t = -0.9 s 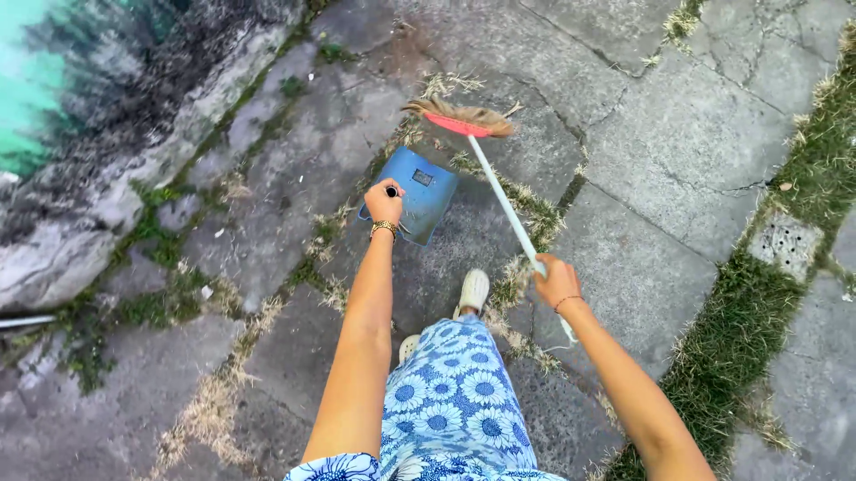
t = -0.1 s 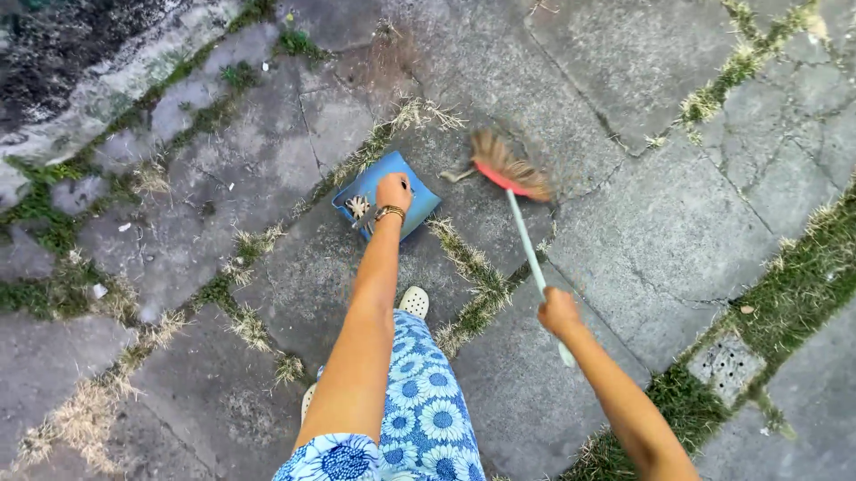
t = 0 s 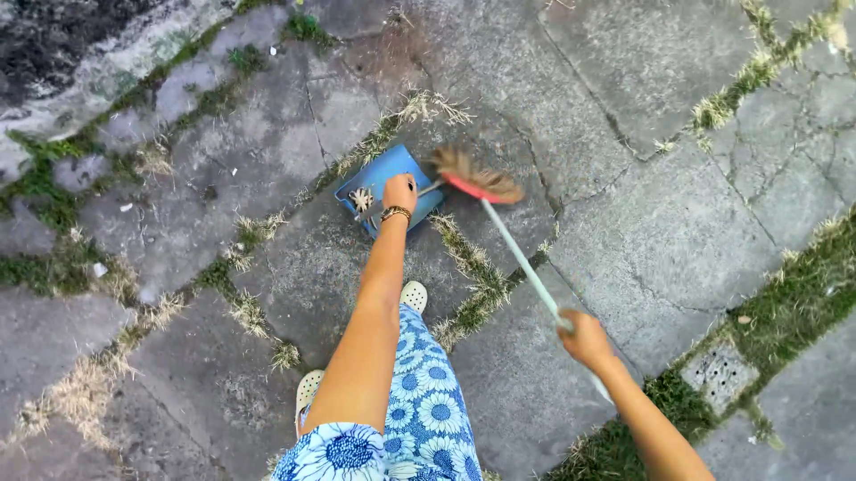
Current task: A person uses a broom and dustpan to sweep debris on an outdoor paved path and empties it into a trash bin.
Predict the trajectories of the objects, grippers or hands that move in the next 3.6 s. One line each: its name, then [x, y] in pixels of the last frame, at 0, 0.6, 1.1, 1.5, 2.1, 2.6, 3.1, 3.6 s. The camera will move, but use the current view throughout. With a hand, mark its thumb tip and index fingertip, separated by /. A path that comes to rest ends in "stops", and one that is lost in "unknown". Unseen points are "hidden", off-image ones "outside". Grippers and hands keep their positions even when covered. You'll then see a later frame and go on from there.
broom with red head and pale handle: [506, 235] [461, 163] [284, 27] [292, 73] [280, 93] [112, 125] outside outside
blue dustpan: [388, 191] [356, 180] [229, 143] [190, 150] [194, 164] [135, 213] outside outside
dry brown twig: [429, 188] [355, 223] [245, 187] [229, 199] [207, 215] [186, 230] [50, 390] outside
small white scrap: [273, 51] [273, 51] [273, 51] [253, 113] [280, 180] [265, 199] [172, 290] [84, 432]
left hand: [411, 182]/[414, 184] [326, 190]/[330, 187] [202, 158]/[205, 156] [201, 151]/[204, 147] [200, 165]/[200, 161] [124, 258]/[122, 252] [7, 439]/outside outside
right hand: [560, 331]/[560, 313] [525, 264]/[526, 245] [350, 91]/[348, 74] [400, 72]/[385, 62] [377, 72]/[364, 66] [241, 75]/[221, 68] outside outside

